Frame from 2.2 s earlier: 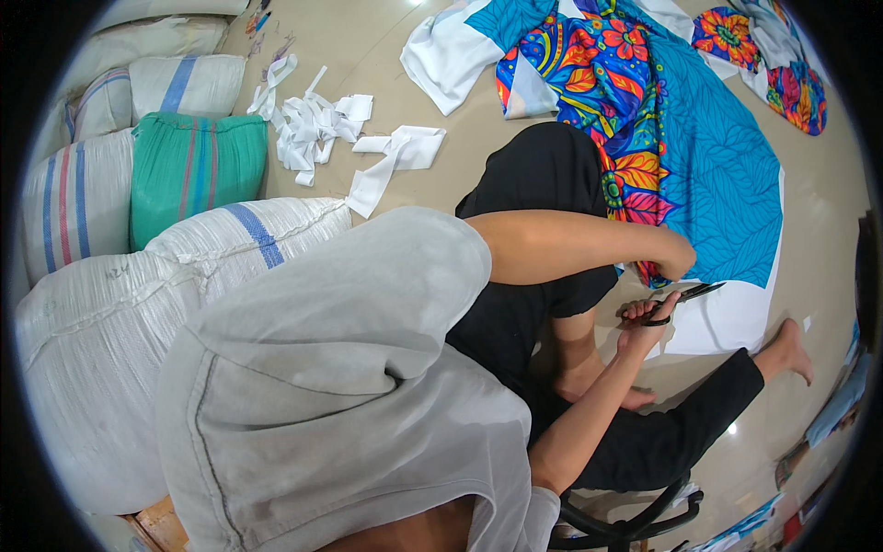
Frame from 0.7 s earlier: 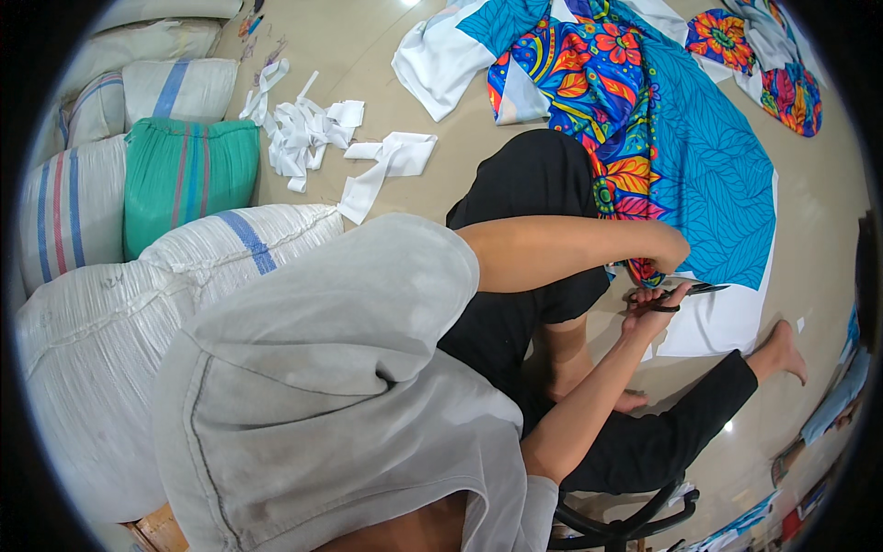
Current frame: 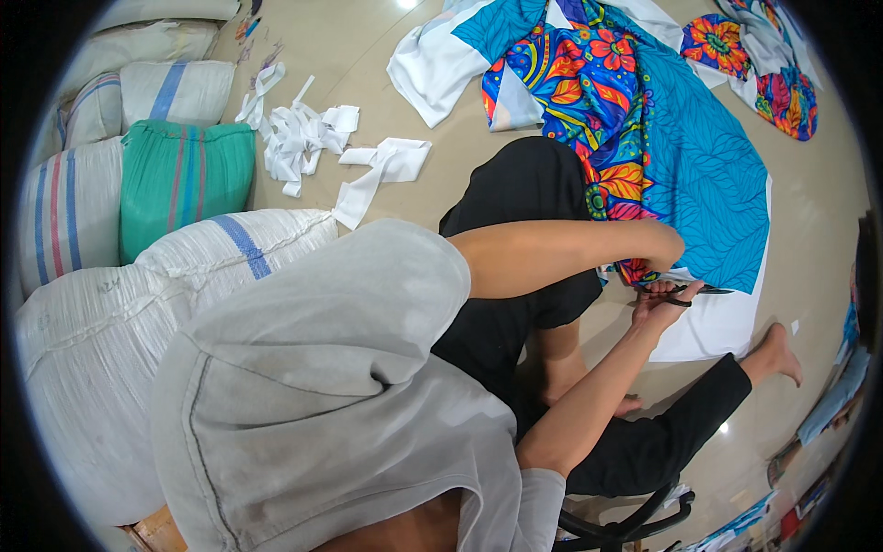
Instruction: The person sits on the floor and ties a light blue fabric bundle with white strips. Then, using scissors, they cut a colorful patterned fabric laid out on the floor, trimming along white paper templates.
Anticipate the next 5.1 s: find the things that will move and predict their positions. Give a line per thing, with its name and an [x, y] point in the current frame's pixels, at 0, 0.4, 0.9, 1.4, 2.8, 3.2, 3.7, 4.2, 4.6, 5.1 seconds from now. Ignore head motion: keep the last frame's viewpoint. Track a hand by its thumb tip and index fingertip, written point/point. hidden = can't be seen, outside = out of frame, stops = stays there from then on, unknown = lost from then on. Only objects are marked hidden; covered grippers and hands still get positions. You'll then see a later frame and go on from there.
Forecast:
black scissors: [682, 293] [685, 281] [697, 281] [697, 277] [721, 282] [731, 294] [632, 374] [649, 398] [666, 405] [648, 374]
large blue floral patterned fabric: [635, 131] [633, 122] [636, 120] [638, 121] [635, 114] [634, 114] [653, 158] [653, 158] [653, 158] [621, 96]
wide white fabric offcut: [709, 328] [709, 328] [709, 328] [709, 328] [709, 328] [709, 328] [653, 368] [647, 326] [353, 112] [353, 112]
left hand: [655, 264]/[654, 259] [656, 256]/[656, 253] [658, 255]/[658, 251] [659, 253]/[658, 249] [652, 252]/[658, 250] [651, 252]/[657, 249] [627, 340]/[657, 333] [637, 282]/[648, 275] [525, 112]/[518, 81] [587, 116]/[587, 87]
right hand: [704, 284]/[671, 290] [699, 271]/[677, 279] [723, 277]/[693, 278] [719, 270]/[694, 270] [745, 277]/[722, 276] [750, 285]/[731, 289] [656, 380]/[627, 385] [666, 402]/[639, 406] [669, 389]/[646, 393] [649, 365]/[626, 374]

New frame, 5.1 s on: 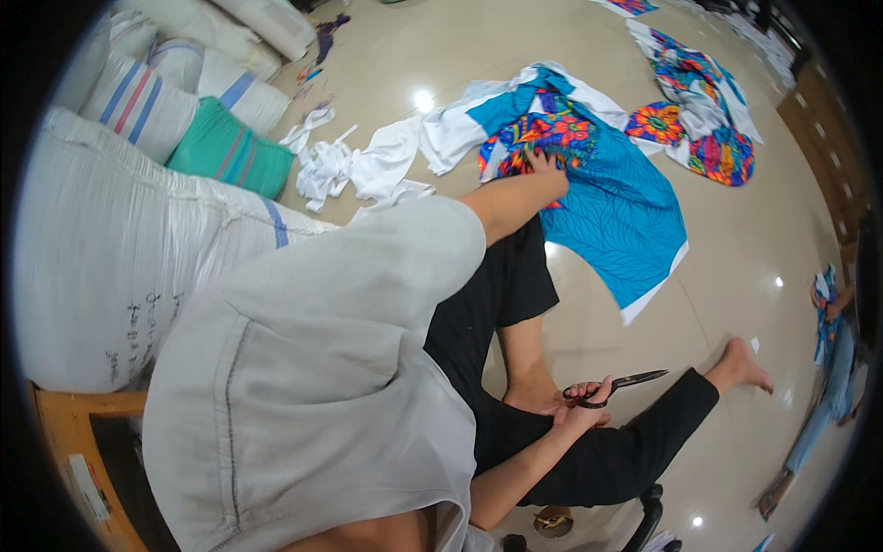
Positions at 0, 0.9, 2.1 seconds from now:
black scissors: [613, 386] [577, 372] [649, 379]
large blue floral patterned fabric: [582, 168] [590, 193] [580, 181]
left hand: [561, 192]/[563, 173] [644, 303]/[657, 286] [608, 319]/[614, 316]
right hand: [612, 378]/[592, 389] [578, 372]/[557, 390] [634, 377]/[636, 393]

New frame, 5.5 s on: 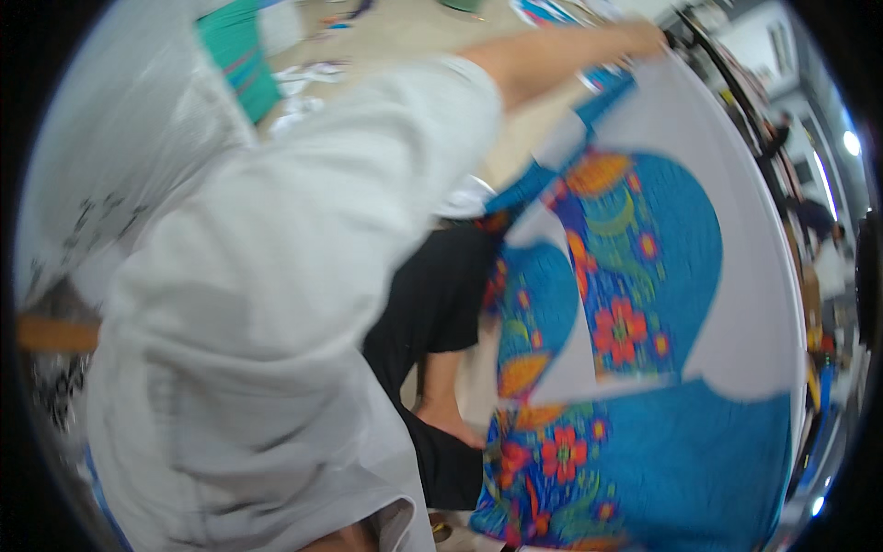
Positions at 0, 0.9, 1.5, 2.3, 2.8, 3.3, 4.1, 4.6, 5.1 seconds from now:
large blue floral patterned fabric: [635, 331] [627, 343] [567, 330] [561, 297] [570, 295] [565, 276] [546, 259] [559, 299] [559, 294]
left hand: [656, 62]/[651, 57] [613, 28]/[602, 26] [634, 206]/[625, 180] [490, 338]/[520, 317] [532, 312]/[537, 304] [467, 168]/[460, 151] [478, 184]/[474, 178] [531, 331]/[547, 316] [478, 337]/[525, 316]

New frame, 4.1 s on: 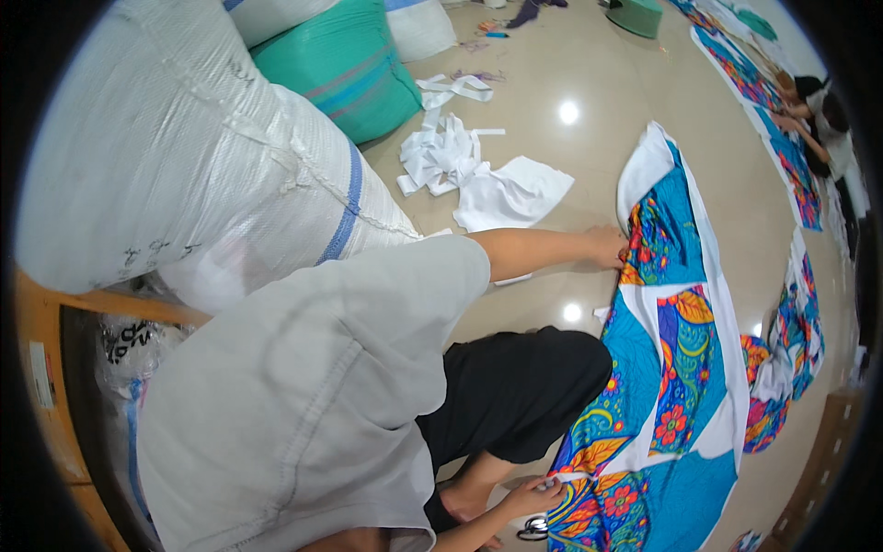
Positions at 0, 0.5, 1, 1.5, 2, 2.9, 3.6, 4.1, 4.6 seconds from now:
black scissors: [534, 529] [541, 528] [530, 520] [565, 542] [661, 526] [579, 538] [496, 499] [521, 490] [518, 485]
large blue floral patterned fabric: [665, 379] [656, 432] [661, 423] [656, 433] [677, 411] [662, 420] [654, 429] stops
left hand: [622, 260]/[620, 251] [608, 457]/[634, 445] [555, 436]/[616, 431] [634, 435]/[658, 425] [696, 437]/[718, 409] [571, 417]/[628, 412] [561, 459]/[568, 461] [556, 460]/[565, 457] [555, 457]/[566, 454]
right hand: [549, 477]/[561, 482] [535, 526]/[535, 534] [540, 517]/[535, 514] [549, 524]/[551, 523] [640, 527]/[644, 531] [566, 529]/[561, 537] [509, 513]/[474, 502] [533, 502]/[497, 492] [529, 495]/[494, 495]

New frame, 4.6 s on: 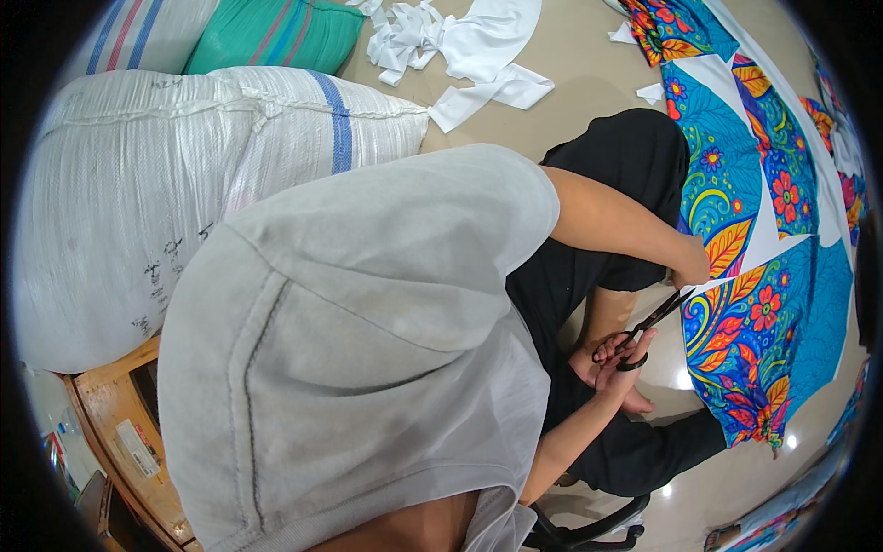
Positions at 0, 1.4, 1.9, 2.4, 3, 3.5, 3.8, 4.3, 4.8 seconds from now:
black scissors: [643, 326] [647, 325] [644, 325] [644, 323] [654, 311] [658, 304] [656, 304] [656, 302] [670, 300]
right hand: [658, 335]/[622, 346] [653, 324]/[626, 349] [646, 321]/[625, 347] [644, 321]/[625, 348] [676, 320]/[635, 330] [680, 307]/[641, 322] [676, 304]/[640, 321] [668, 300]/[640, 319] [693, 301]/[655, 314]

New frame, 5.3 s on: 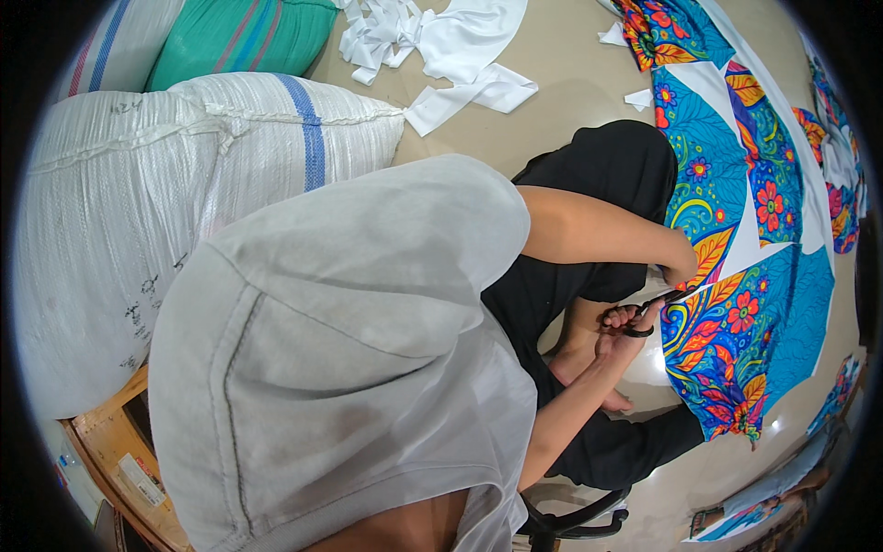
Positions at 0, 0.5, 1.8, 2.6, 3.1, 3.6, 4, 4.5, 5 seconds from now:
black scissors: [648, 305] [659, 307] [663, 300] [675, 299] [674, 298] [673, 302] [673, 299] [687, 303] [686, 300]
left hand: [665, 280]/[666, 274] [666, 281]/[669, 273] [663, 283]/[666, 273] [664, 282]/[665, 273] [660, 281]/[663, 271] [660, 280]/[663, 270] [693, 277]/[715, 260] unknown
right hand: [668, 305]/[635, 321] [678, 311]/[642, 317] [668, 290]/[644, 308] [686, 293]/[658, 307] [682, 291]/[658, 308] [680, 294]/[658, 308] [675, 291]/[655, 311] [691, 300]/[666, 320] [690, 291]/[669, 316]

